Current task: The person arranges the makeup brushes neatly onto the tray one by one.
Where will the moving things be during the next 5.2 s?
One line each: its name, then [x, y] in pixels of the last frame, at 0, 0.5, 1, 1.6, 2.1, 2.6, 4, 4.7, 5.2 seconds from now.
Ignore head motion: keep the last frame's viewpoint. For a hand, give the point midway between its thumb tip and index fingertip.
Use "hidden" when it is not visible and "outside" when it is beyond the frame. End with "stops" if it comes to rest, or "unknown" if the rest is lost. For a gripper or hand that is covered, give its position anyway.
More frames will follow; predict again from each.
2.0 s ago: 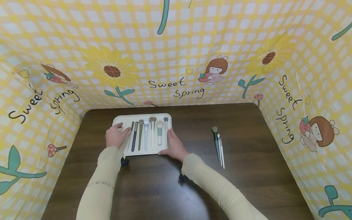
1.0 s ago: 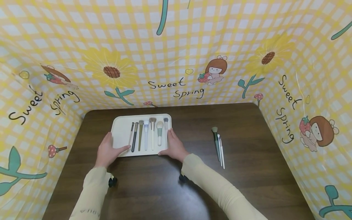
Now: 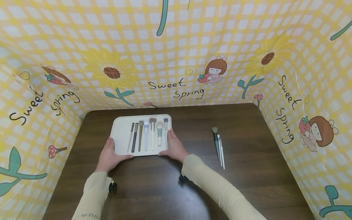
dark green makeup brush: [217, 144] [217, 144] [217, 144] [217, 144] [217, 144] [217, 144] [214, 144] [214, 142] [210, 139]
right hand: [158, 141] [163, 138] [178, 132] [202, 127] [207, 134] [210, 144] [208, 152] [207, 151] [204, 147]

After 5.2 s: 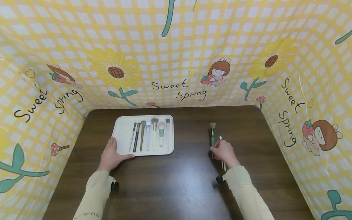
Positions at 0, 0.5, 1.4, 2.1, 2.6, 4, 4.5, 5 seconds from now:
dark green makeup brush: [212, 140] [209, 135] [197, 133] [188, 134] [180, 136] [163, 140] [163, 140] [156, 140]
right hand: [206, 148] [202, 145] [191, 143] [183, 145] [176, 147] [160, 152] stops

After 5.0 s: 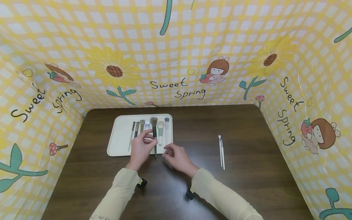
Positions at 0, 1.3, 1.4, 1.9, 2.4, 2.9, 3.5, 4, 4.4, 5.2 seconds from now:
dark green makeup brush: [155, 139] [136, 134] [136, 134] [132, 134] [128, 134] [125, 135] [123, 133] [122, 132] [122, 131] [124, 134]
left hand: [150, 134] [131, 132] [130, 132] [126, 131] [122, 129] [120, 132] [118, 133] [117, 132] [117, 130] [119, 134]
right hand: [158, 151] [160, 142] stops

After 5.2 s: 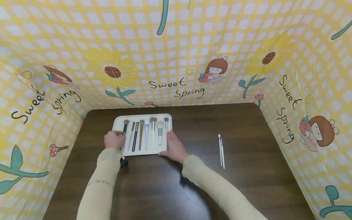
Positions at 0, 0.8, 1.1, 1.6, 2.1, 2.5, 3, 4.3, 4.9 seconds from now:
left hand: [118, 134] [119, 134] [119, 134] [116, 130] [114, 135] [113, 142] [116, 145] stops

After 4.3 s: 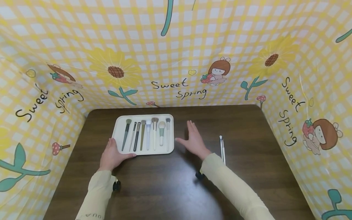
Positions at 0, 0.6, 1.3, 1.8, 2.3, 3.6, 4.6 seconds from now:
thin cream brush with small dark tip: [224, 153] [224, 153] [224, 153] [224, 153] [224, 154] [223, 153] [215, 146]
right hand: [176, 129] [204, 122] [217, 126] [220, 135] [217, 151] [215, 152] [208, 145]

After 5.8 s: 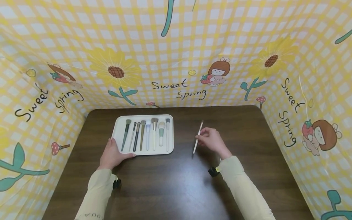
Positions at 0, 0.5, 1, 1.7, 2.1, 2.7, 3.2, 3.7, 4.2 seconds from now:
thin cream brush with small dark tip: [198, 137] [189, 136] [181, 138] [174, 141] [173, 141] [161, 137] [149, 135] [137, 134] [130, 132]
left hand: [119, 145] [136, 136] [154, 141] [161, 147] [162, 147] [153, 144] [141, 144] [131, 144] [126, 141]
right hand: [192, 137] [182, 136] [175, 137] [169, 139] [168, 139] [168, 137] [163, 141] [160, 142] [159, 140]

